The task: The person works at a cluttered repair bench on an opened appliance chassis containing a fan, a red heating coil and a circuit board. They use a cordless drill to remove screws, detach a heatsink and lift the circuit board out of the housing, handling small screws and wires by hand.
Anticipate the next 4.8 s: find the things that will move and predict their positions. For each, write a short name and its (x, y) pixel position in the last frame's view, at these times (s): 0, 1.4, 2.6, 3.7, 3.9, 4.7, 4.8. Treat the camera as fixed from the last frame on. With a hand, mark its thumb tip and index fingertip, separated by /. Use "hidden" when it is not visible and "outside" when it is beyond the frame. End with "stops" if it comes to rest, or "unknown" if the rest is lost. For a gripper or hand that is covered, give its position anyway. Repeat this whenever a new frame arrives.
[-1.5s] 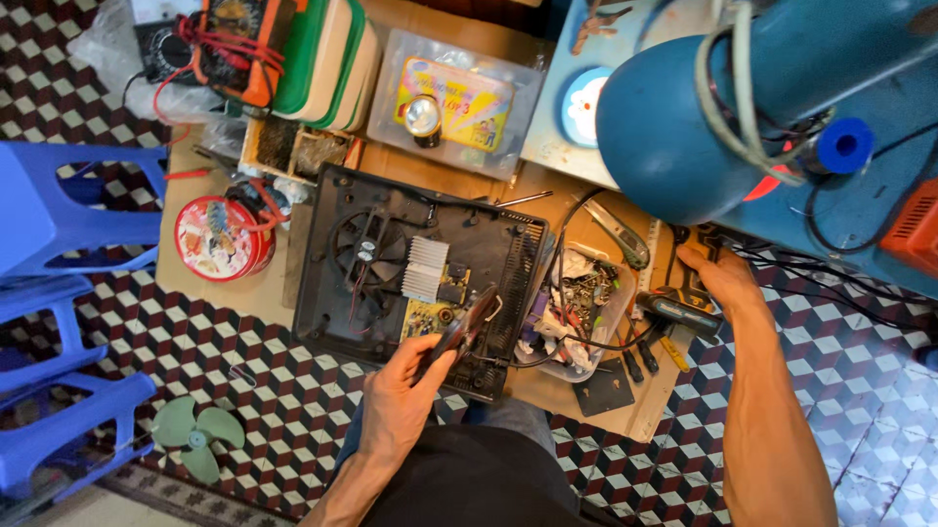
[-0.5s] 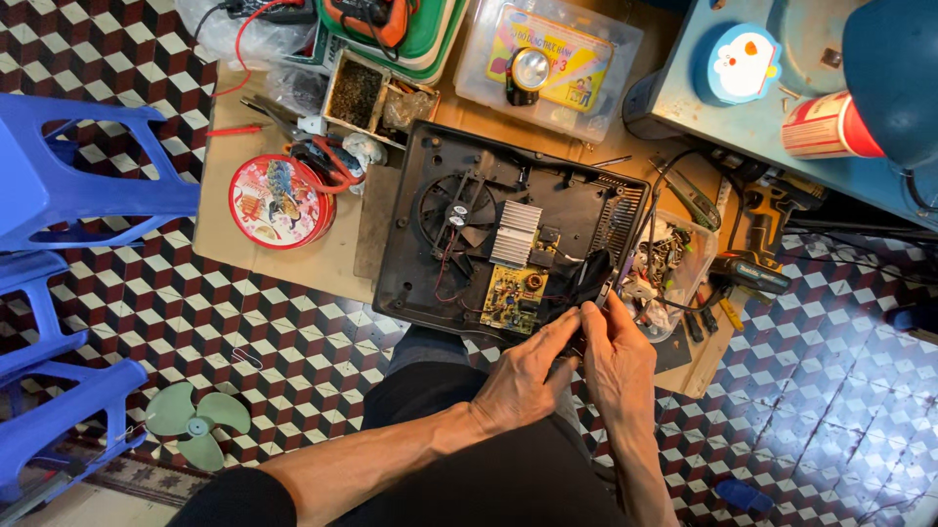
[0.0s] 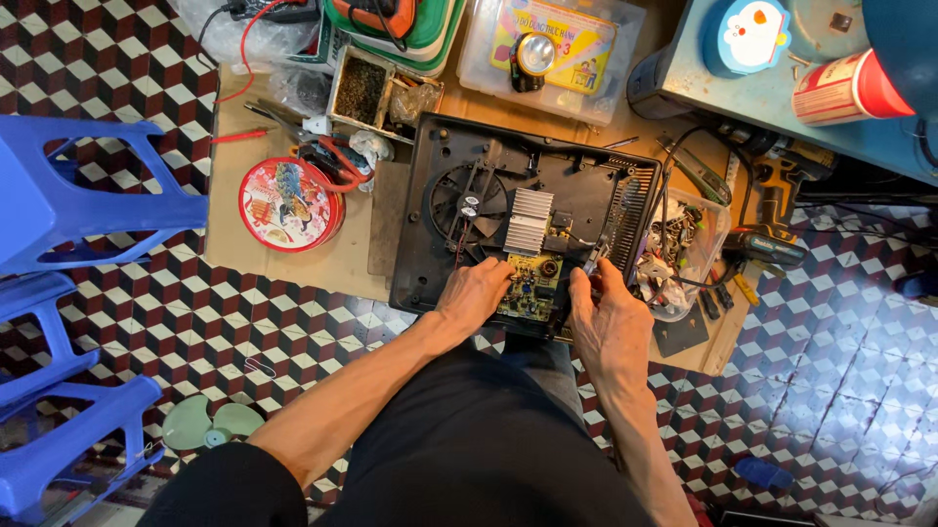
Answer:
round red heating coil: (602, 246) (606, 241) (669, 257) (669, 266) stops
left hand: (507, 283)/(509, 272) (528, 283)/(525, 275) (513, 229)/(511, 210) (496, 258)/(499, 238) (498, 259)/(500, 237) stops
right hand: (579, 273)/(594, 257) (584, 269)/(593, 285) (725, 238)/(725, 222) (610, 346)/(636, 324) stops

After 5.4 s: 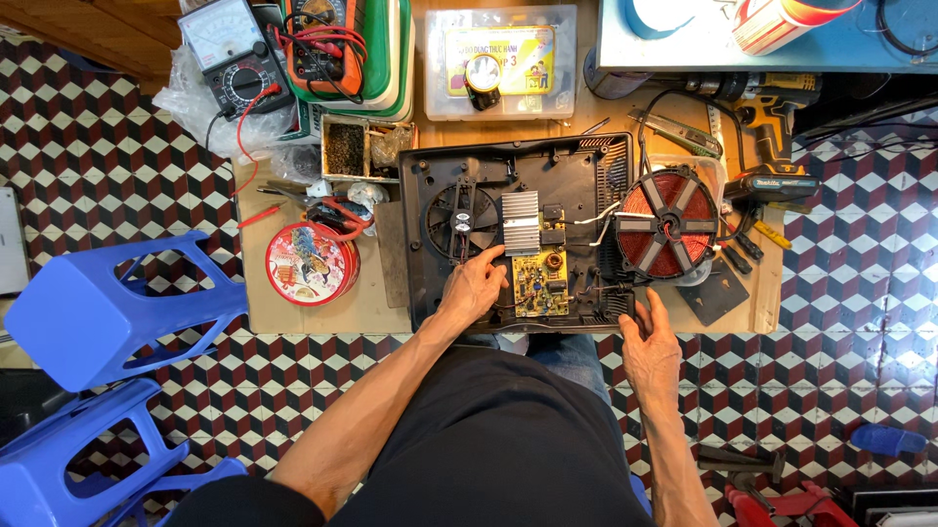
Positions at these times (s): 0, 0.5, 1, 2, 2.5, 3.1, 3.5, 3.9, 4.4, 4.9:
left hand: (500, 269)/(499, 245) (500, 270)/(500, 247) (524, 282)/(535, 272) (527, 281)/(534, 272) (521, 284)/(529, 273) (517, 324)/(528, 314) (534, 321)/(539, 316) stops

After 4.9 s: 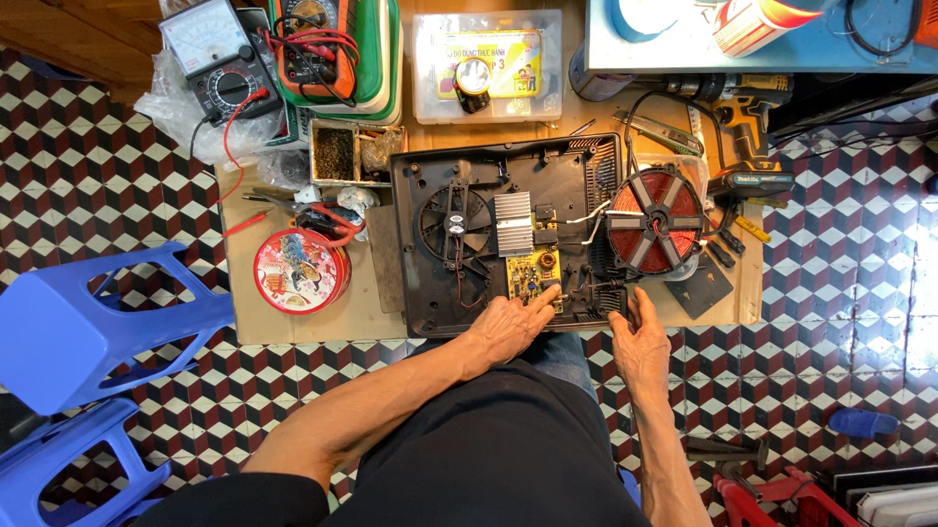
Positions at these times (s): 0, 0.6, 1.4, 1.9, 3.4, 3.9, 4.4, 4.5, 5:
yellow and black cordless drill: (744, 117) (744, 117) (744, 117) (744, 117) (744, 117) (744, 117) (747, 110) (750, 107) (805, 177)
left hand: (535, 322)/(538, 314) (527, 322)/(532, 315) (437, 291)/(434, 277) (437, 286)/(423, 265) (437, 279)/(404, 251) (451, 274)/(412, 243) (461, 276)/(414, 251) (461, 273)/(414, 249) (461, 257)/(428, 235)
right hand: (614, 312)/(638, 288) (615, 311)/(638, 286) (610, 313)/(633, 289) (607, 317)/(630, 293) (581, 275)/(574, 256) (740, 160)/(730, 164) (734, 115)/(753, 99) (735, 115)/(750, 107) (795, 218)/(804, 216)

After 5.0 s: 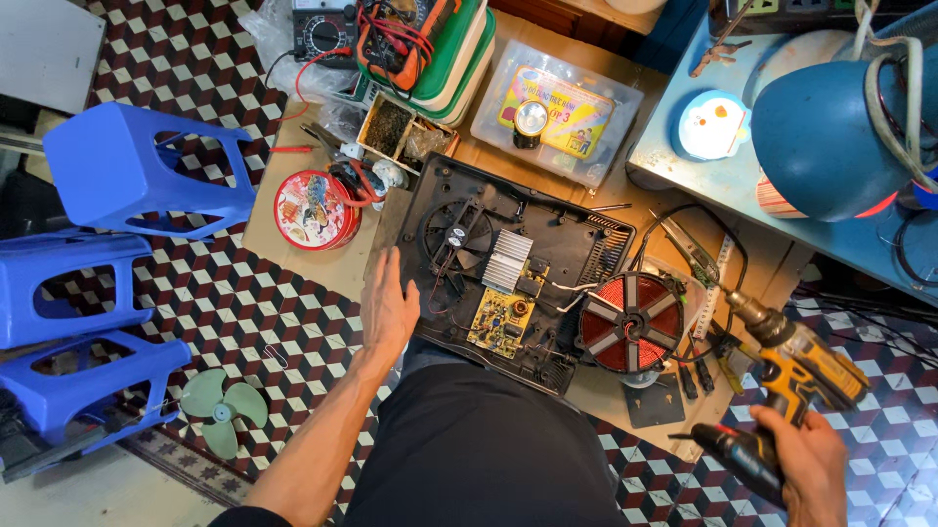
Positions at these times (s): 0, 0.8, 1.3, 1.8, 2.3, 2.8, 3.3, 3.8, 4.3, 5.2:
yellow and black cordless drill: (794, 373) (562, 365) (529, 331) (495, 309) (499, 297) (499, 298) (515, 322) (535, 364) (542, 389) (538, 399)
left hand: (415, 283)/(395, 249) (474, 262)/(481, 249) (446, 278)/(470, 254) (459, 272)/(468, 247) (467, 268)/(474, 252) (459, 260)/(465, 251) (474, 262)/(475, 257) (478, 263)/(475, 258) (478, 260)/(486, 249) (484, 262)/(486, 263)
right hand: (757, 410)/(769, 411) (518, 387)/(535, 362) (482, 349)/(492, 324) (453, 318)/(473, 301) (436, 306)/(453, 296) (433, 299)/(460, 287) (450, 319)/(481, 315) (470, 353)/(490, 354) (482, 379)/(496, 380) (484, 389)/(498, 388)

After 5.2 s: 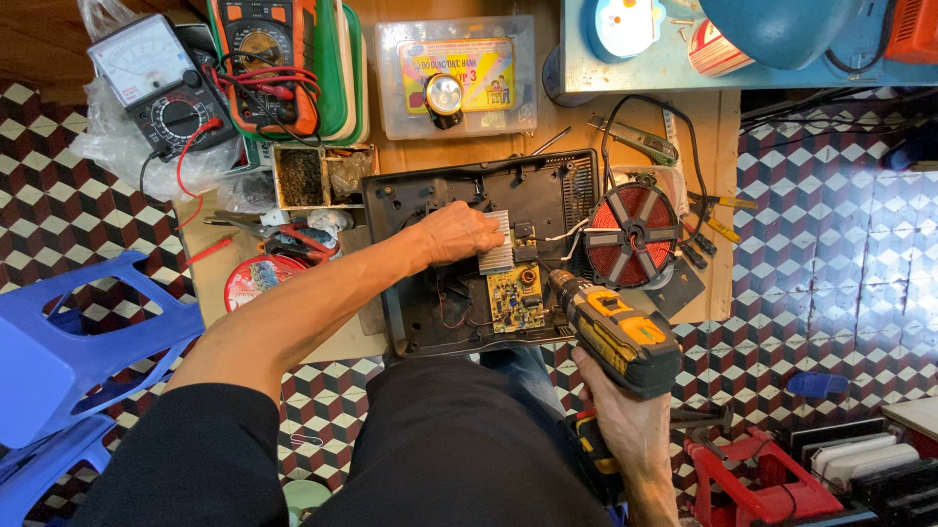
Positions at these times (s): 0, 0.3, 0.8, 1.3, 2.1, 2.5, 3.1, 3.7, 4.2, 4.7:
yellow and black cordless drill: (617, 334) (618, 332) (605, 303) (595, 299) (589, 289) (569, 263) (574, 273) (581, 275) (586, 277) (617, 308)
left hand: (488, 239)/(489, 239) (497, 233)/(494, 227) (515, 207)/(518, 193) (504, 263)/(508, 212) (506, 263)/(510, 214) (502, 262)/(509, 214) (514, 253)/(507, 237) (517, 246)/(509, 238) stops
right hand: (579, 355)/(585, 346) (581, 354)/(584, 348) (568, 327)/(575, 318) (561, 322)/(573, 305) (557, 319)/(574, 306) (536, 292)/(547, 276) (538, 303)/(552, 283) (545, 305)/(558, 288) (548, 305)/(562, 291) (578, 333)/(585, 326)

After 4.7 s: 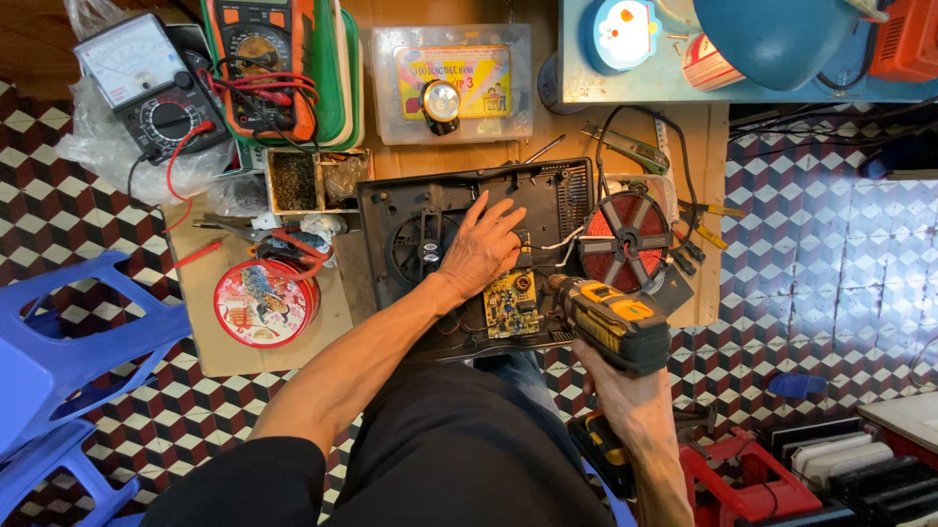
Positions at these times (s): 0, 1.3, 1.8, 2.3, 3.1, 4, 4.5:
yellow and black cordless drill: (613, 322) (575, 324) (589, 320) (587, 322) (594, 327) (682, 385) (693, 397)
round red heating coil: (626, 242) (626, 242) (626, 242) (626, 242) (626, 242) (626, 242) (635, 223)
left hand: (514, 252)/(507, 248) (526, 204)/(543, 194) (519, 262)/(526, 247) (522, 278)/(528, 269) (525, 271)/(527, 270) (526, 208)/(529, 200) (539, 180)/(538, 172)
right hand: (574, 348)/(580, 340) (552, 344)/(577, 319) (557, 347)/(564, 343) (556, 348)/(562, 343) (560, 350)/(571, 345) (635, 393)/(644, 383) (645, 400)/(657, 389)

